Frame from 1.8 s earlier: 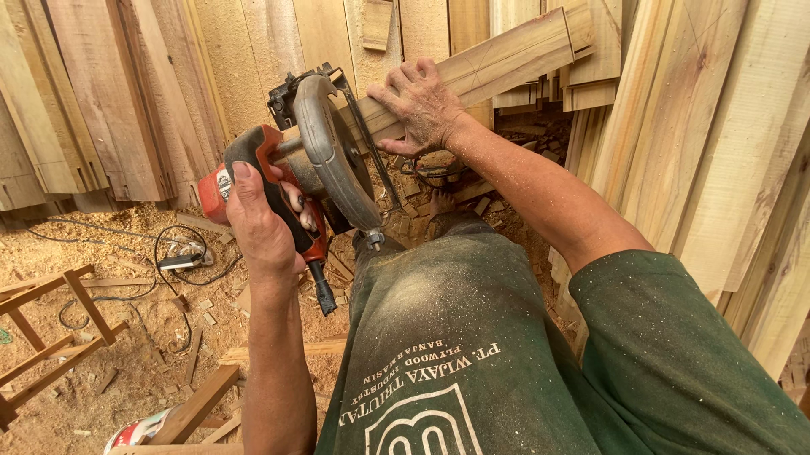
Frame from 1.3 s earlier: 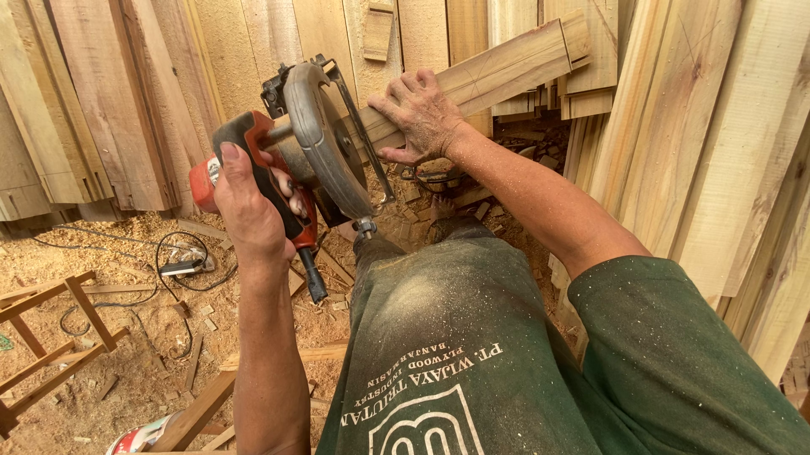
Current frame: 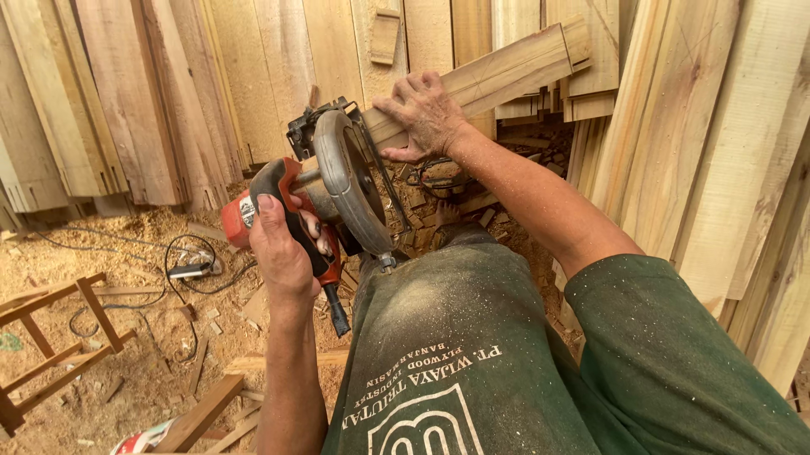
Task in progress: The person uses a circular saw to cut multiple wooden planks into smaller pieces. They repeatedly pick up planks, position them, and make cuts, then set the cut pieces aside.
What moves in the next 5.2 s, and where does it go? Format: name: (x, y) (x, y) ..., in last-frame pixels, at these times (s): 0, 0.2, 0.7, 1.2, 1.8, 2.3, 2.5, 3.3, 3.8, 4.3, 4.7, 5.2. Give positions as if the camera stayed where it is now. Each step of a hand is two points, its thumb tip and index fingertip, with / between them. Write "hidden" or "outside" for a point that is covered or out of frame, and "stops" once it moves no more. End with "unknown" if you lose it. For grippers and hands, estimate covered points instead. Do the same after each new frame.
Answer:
red and grey circular saw: (320, 197) (312, 175) (291, 121) (313, 198) (322, 203) (296, 145) (281, 105) (303, 242) (288, 252) (278, 248) (291, 237) (294, 230)
short brown-streaked wooden plank: (466, 90) (464, 86) (461, 86) (464, 92) (465, 94) (465, 89) (468, 84) (462, 93) (449, 101) (446, 102) (445, 139) (530, 34)
small wooden offcut: hidden hidden hidden hidden hidden hidden hidden (350, 140) (342, 95) outside stops
left hand: (260, 198)/(299, 200) (249, 171)/(288, 176) (218, 95)/(264, 117) (250, 194)/(289, 196) (258, 201)/(296, 203) (223, 131)/(267, 137) (200, 77)/(251, 95) (244, 243)/(271, 227) (242, 260)/(262, 232) (244, 256)/(273, 236) (245, 247)/(264, 222) (237, 240)/(268, 220)
right hand: (385, 154)/(380, 100) (385, 153)/(380, 100) (387, 151)/(382, 97) (385, 158)/(382, 102) (384, 158)/(382, 102) (385, 155)/(382, 99) (389, 154)/(383, 98) (390, 144)/(386, 93) (331, 110)/(348, 63) (475, 127)/(463, 67) (449, 172)/(474, 144) (510, 40)/(561, 18)

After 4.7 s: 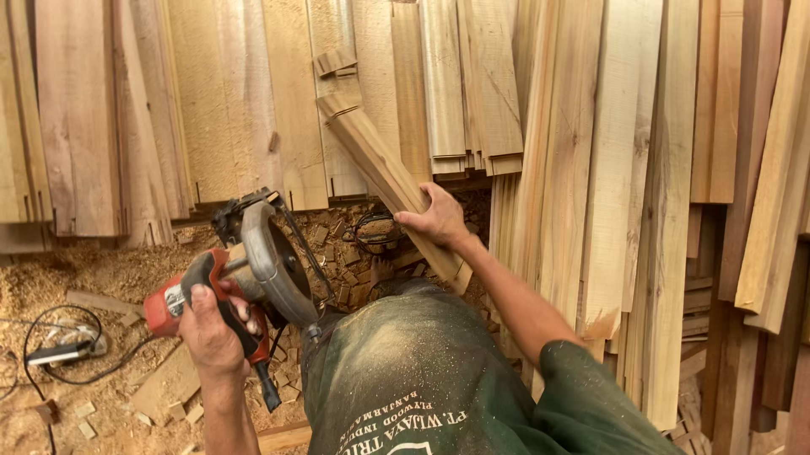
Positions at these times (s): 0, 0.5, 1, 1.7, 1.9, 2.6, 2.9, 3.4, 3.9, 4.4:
short brown-streaked wooden plank: (395, 187) (461, 107) (458, 90) (456, 110) stops
short golden wooden plank: (411, 88) (411, 88) (411, 88) (411, 88) (411, 88) (432, 166) (425, 163) (451, 248) (445, 229) (407, 150)
left hand: (198, 290)/(215, 264) (191, 281)/(220, 262) (184, 290)/(220, 283) (184, 294)/(209, 275) (183, 295)/(210, 275) (194, 291)/(217, 272) (191, 286)/(222, 286) (190, 283)/(215, 264) (184, 288)/(201, 270) (189, 287)/(220, 283)
right hand: (398, 216)/(418, 193) (444, 110)/(482, 97) (431, 212)/(434, 154) (404, 189)/(435, 183) (396, 183)/(433, 176) (414, 261)/(438, 254) (415, 201)/(433, 207) (442, 277)/(451, 296) (439, 262)/(447, 253) (402, 172)/(414, 117)

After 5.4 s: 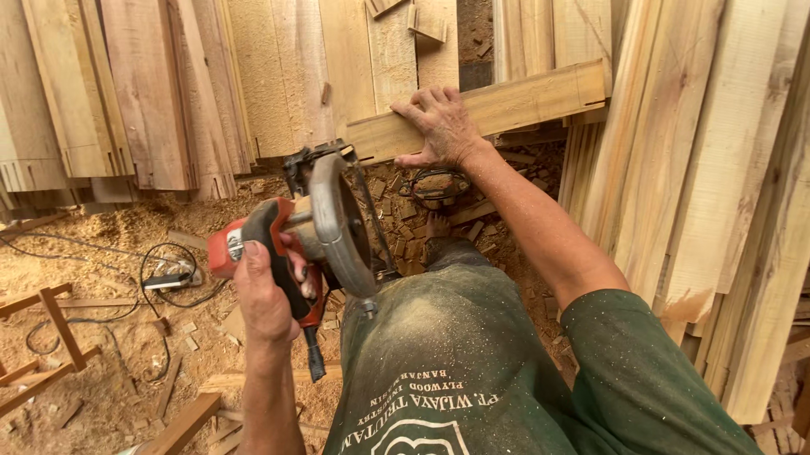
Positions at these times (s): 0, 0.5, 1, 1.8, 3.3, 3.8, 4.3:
red and grey circular saw: (310, 238) (350, 218) (349, 214) (346, 206) (342, 194) (340, 181) (338, 171)
left hand: (251, 248)/(278, 221) (300, 218)/(332, 210) (299, 206)/(328, 214) (299, 199)/(328, 209) (292, 183)/(321, 195) (289, 169)/(319, 183) (285, 159)/(316, 172)

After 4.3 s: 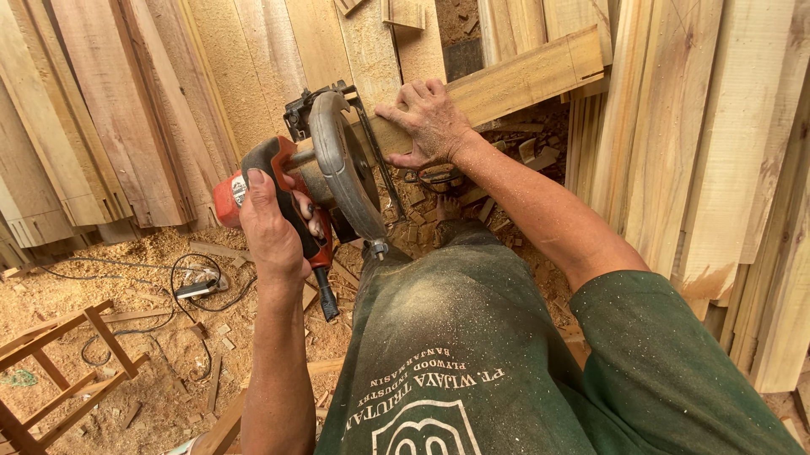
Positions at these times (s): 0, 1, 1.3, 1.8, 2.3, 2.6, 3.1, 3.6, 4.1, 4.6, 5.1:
red and grey circular saw: (313, 179) (300, 143) (283, 110) (328, 217) (330, 220) (328, 214) (321, 197) (313, 175) (283, 128) (282, 238) (299, 265)
left hand: (253, 175)/(291, 182) (230, 125)/(275, 139) (211, 83)/(261, 101) (272, 213)/(308, 211) (274, 220)/(310, 224) (270, 213)/(306, 219) (258, 189)/(297, 197) (250, 164)/(289, 174) (203, 105)/(257, 111) (214, 235)/(259, 232) (243, 265)/(271, 244)
right hand: (391, 161)/(382, 107) (391, 159)/(383, 105) (395, 158)/(385, 105) (390, 162)/(386, 105) (390, 161)/(387, 109) (392, 160)/(387, 108) (393, 160)/(388, 107) (396, 160)/(389, 107) (394, 162)/(387, 107) (394, 166)/(387, 105) (364, 129)/(356, 114)

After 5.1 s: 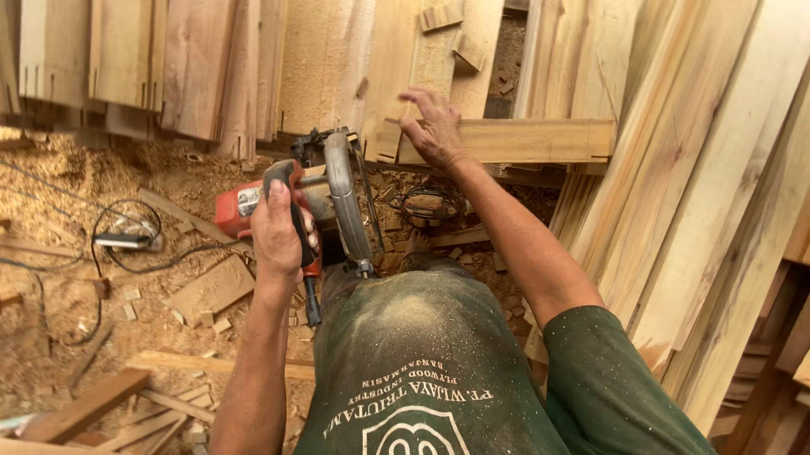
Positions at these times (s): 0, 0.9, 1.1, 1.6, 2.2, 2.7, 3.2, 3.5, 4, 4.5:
red and grey circular saw: (319, 206) (305, 204) (312, 206) (363, 190) (387, 173) (390, 168) (392, 165) (393, 163) (393, 161) (391, 156)
short golden wooden plank: (499, 140) (493, 131) (498, 123) (513, 132) stops
left hand: (273, 184)/(298, 178) (268, 184)/(292, 203) (274, 189)/(301, 195) (320, 176)/(351, 180) (348, 149)/(370, 169) (351, 143)/(367, 166) (351, 138)/(370, 161) (352, 136)/(370, 160) (353, 134)/(370, 157) (352, 127)/(369, 151)
right hand: (403, 119)/(397, 105) (477, 139)/(483, 121) (461, 122)/(488, 112) (427, 142)/(448, 102) (424, 150)/(442, 104) stops

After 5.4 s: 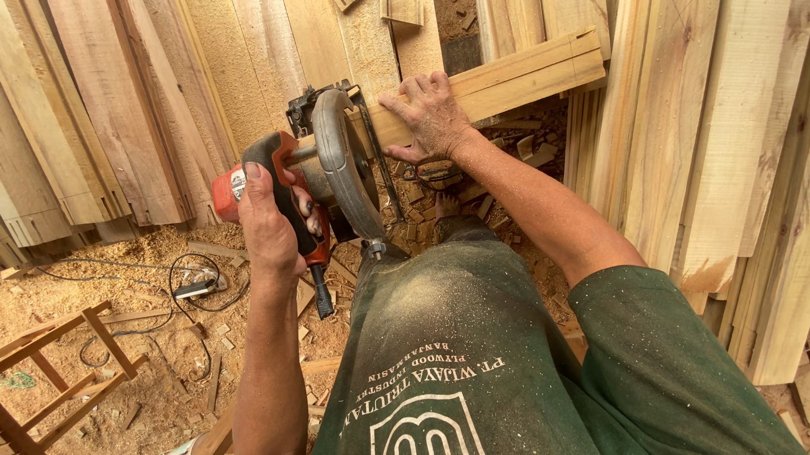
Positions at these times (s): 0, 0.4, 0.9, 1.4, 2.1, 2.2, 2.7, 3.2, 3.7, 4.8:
red and grey circular saw: (311, 176) (309, 168) (304, 154) (299, 137) (279, 113) (286, 140) (312, 232) (302, 259) (294, 263) (304, 265)
left hand: (249, 167)/(289, 179) (245, 157)/(286, 168) (239, 142)/(283, 149) (229, 115)/(273, 134) (197, 93)/(252, 109) (205, 130)/(257, 138) (256, 239)/(292, 230) (244, 276)/(285, 263) (244, 275)/(287, 260) (246, 268)/(284, 256)
right hand: (386, 152)/(386, 97) (387, 152)/(385, 97) (388, 152)/(387, 96) (388, 151)/(387, 96) (389, 138)/(387, 94) (389, 143)/(387, 94) (389, 152)/(388, 94) (353, 163)/(354, 107) (366, 62)/(392, 15) (504, 76)/(494, 81)

